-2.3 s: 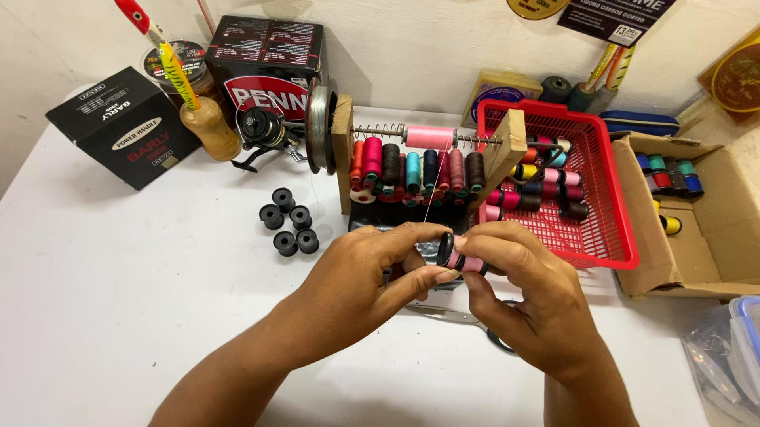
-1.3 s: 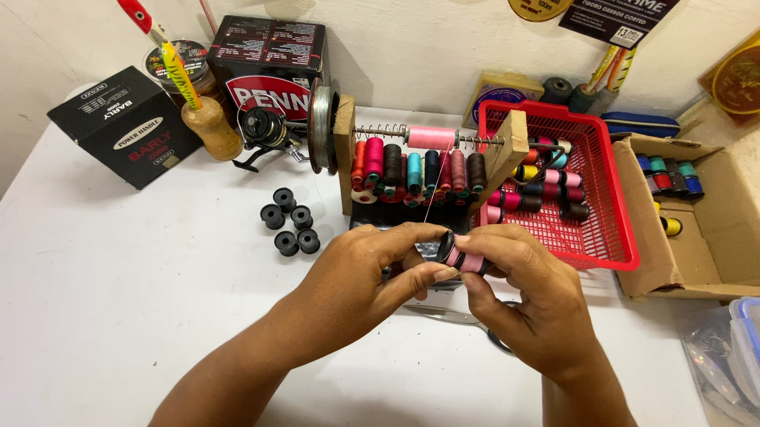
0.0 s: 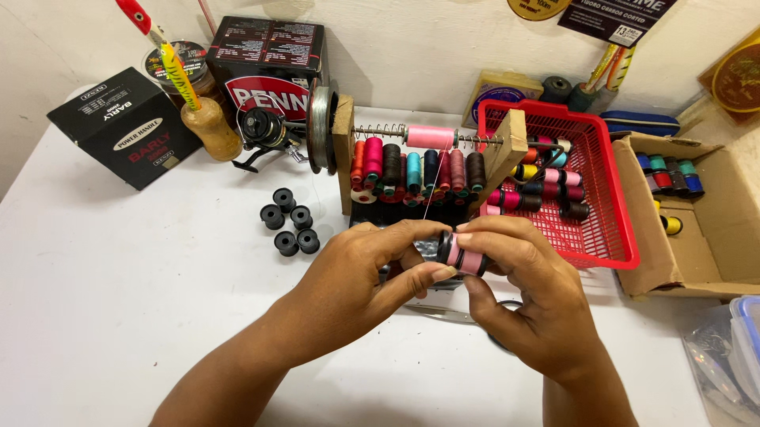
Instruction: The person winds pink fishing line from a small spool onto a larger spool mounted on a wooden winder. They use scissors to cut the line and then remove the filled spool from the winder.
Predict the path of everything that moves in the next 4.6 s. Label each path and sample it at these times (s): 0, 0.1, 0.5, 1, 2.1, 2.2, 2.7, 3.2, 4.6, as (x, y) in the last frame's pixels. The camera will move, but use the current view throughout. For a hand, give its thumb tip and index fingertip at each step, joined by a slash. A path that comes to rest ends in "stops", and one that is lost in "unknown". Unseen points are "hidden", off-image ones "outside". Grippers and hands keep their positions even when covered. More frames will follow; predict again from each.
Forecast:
small black spool with pink line: (462, 254) (462, 255) (463, 253) (460, 253) (462, 254) (461, 252) (463, 245) (469, 238) (462, 254)
left hand: (449, 274)/(450, 235) (448, 275)/(448, 239) (447, 280)/(455, 221) (446, 275)/(454, 225) (443, 278)/(430, 250) (439, 274)/(428, 250) (449, 278)/(451, 241) (448, 277)/(453, 236) (447, 276)/(450, 227)
right hand: (468, 277)/(465, 243) (469, 278)/(464, 240) (473, 272)/(464, 238) (471, 277)/(464, 240) (473, 274)/(463, 237) (475, 271)/(461, 238) (472, 263)/(465, 226) (471, 256)/(469, 221) (470, 272)/(464, 240)

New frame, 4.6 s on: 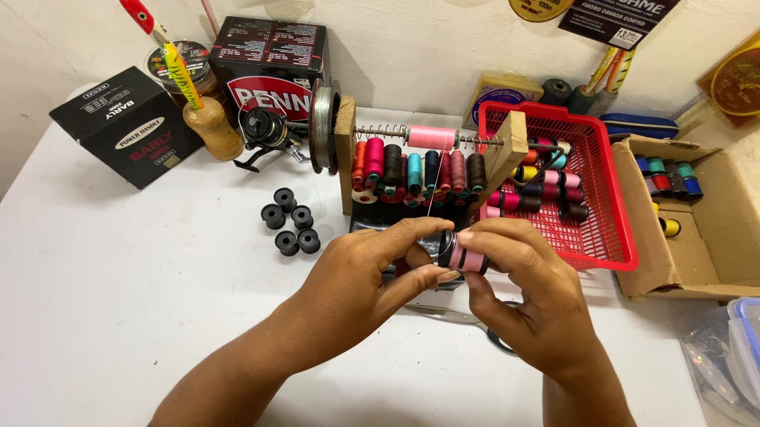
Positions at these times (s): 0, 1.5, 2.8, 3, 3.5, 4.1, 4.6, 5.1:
left hand: (448, 275)/(451, 227) (444, 281)/(454, 225) (443, 279)/(458, 227) (444, 274)/(450, 229) (445, 275)/(444, 237) (442, 273)/(444, 231) (447, 275)/(442, 244) (445, 274)/(449, 233)

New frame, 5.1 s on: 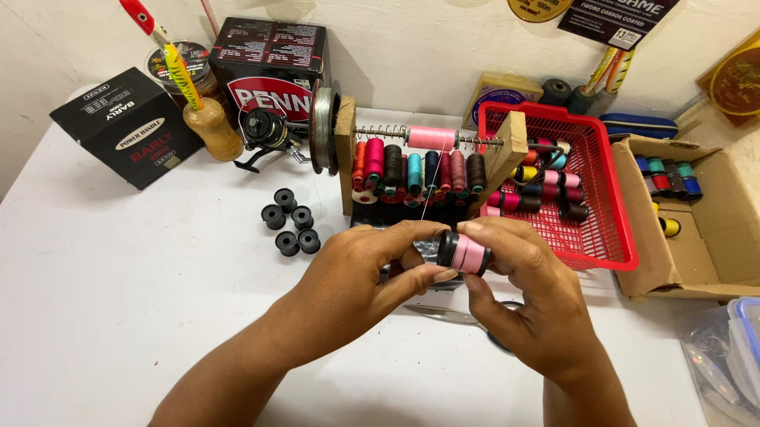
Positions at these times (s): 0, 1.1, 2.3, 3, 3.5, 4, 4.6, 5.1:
small black spool with pink line: (464, 253) (464, 255) (465, 252) (469, 252) (487, 241) (490, 242) (515, 238) (545, 213)
left hand: (445, 274)/(450, 233) (450, 275)/(446, 252) (449, 276)/(444, 241) (450, 275)/(450, 248) (444, 269)/(434, 258) (446, 267)/(436, 262) (445, 269)/(433, 268) (446, 272)/(432, 274)
right hand: (470, 278)/(475, 232) (473, 273)/(462, 246) (471, 272)/(472, 238) (477, 272)/(472, 241) (486, 267)/(509, 213) (484, 260)/(494, 232) (513, 254)/(525, 227) (562, 231)/(564, 196)

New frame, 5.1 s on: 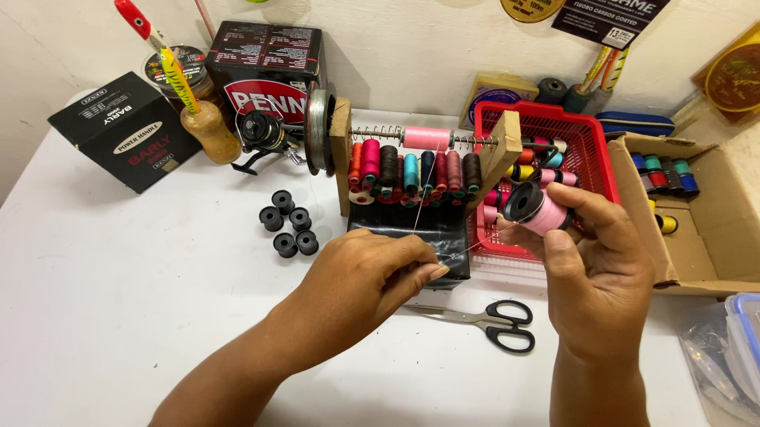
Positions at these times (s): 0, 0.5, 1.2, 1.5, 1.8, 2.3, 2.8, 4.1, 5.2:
small black spool with pink line: (537, 210) (529, 205) (452, 320) (438, 273) (465, 235) (474, 235) (431, 324) (459, 264) (472, 231)
left hand: (439, 270)/(426, 272) (436, 273)/(426, 275) (418, 241)/(411, 244) (409, 235)/(409, 234) (414, 262)/(412, 261) (415, 272)/(410, 277) (406, 247)/(418, 237) (413, 266)/(415, 262) (409, 276)/(402, 285)
right hand: (554, 228)/(555, 194) (543, 229)/(551, 189) (475, 337)/(452, 302) (451, 294)/(438, 272) (468, 261)/(474, 232) (481, 264)/(496, 227) (451, 344)/(439, 316) (473, 295)/(482, 256) (476, 258)/(489, 225)

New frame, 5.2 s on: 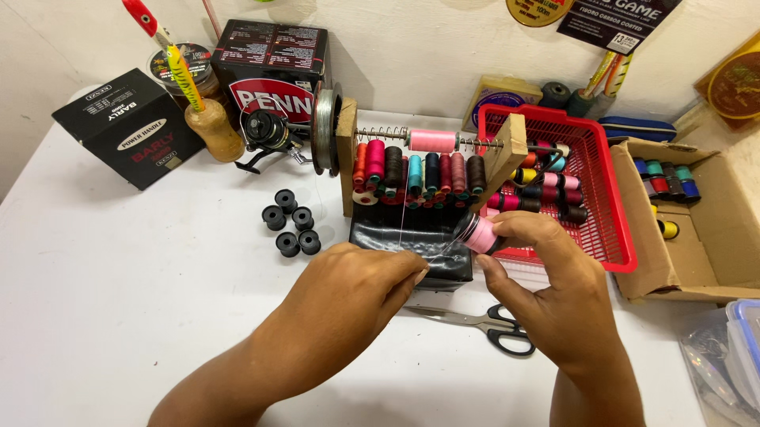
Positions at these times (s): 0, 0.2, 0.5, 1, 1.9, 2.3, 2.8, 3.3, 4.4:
small black spool with pink line: (479, 234) (476, 241) (460, 270) (455, 261) (484, 234) (484, 231) (488, 225) (480, 243) (467, 247)
left hand: (414, 277)/(407, 287) (418, 275)/(397, 295) (422, 268)/(424, 267) (415, 258)/(419, 251) (420, 275)/(420, 279) (423, 278)/(421, 279) (421, 276)/(423, 274) (425, 268)/(420, 272) (419, 250)/(426, 243)
right hand: (482, 260)/(496, 228) (482, 267)/(497, 233) (474, 300)/(481, 265) (462, 288)/(465, 261) (485, 258)/(498, 230) (487, 253)/(498, 229) (489, 252)/(503, 226) (490, 273)/(501, 231) (472, 276)/(478, 248)

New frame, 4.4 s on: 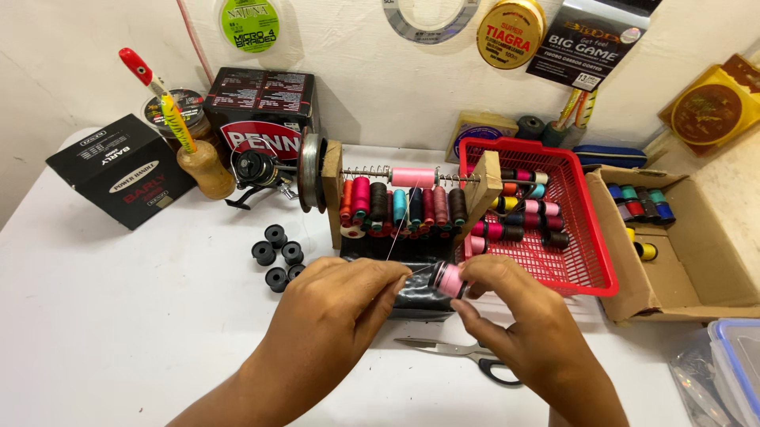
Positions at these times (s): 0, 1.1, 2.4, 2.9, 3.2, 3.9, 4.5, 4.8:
small black spool with pink line: (449, 280) (482, 267) (465, 276) (479, 262) (497, 251) (507, 259) (460, 354) (426, 357)
left hand: (400, 287)/(407, 279) (412, 301)/(410, 299) (404, 303)/(409, 292) (404, 317)/(409, 303) (389, 298)/(377, 311) (389, 291)/(377, 300) (387, 275)/(377, 285) (377, 266)/(381, 254)
right hand: (455, 308)/(459, 280) (496, 294)/(504, 259) (466, 307)/(471, 274) (482, 289)/(488, 262) (502, 281)/(516, 249) (520, 289)/(533, 256) (488, 380)/(476, 336) (440, 384)/(433, 356)

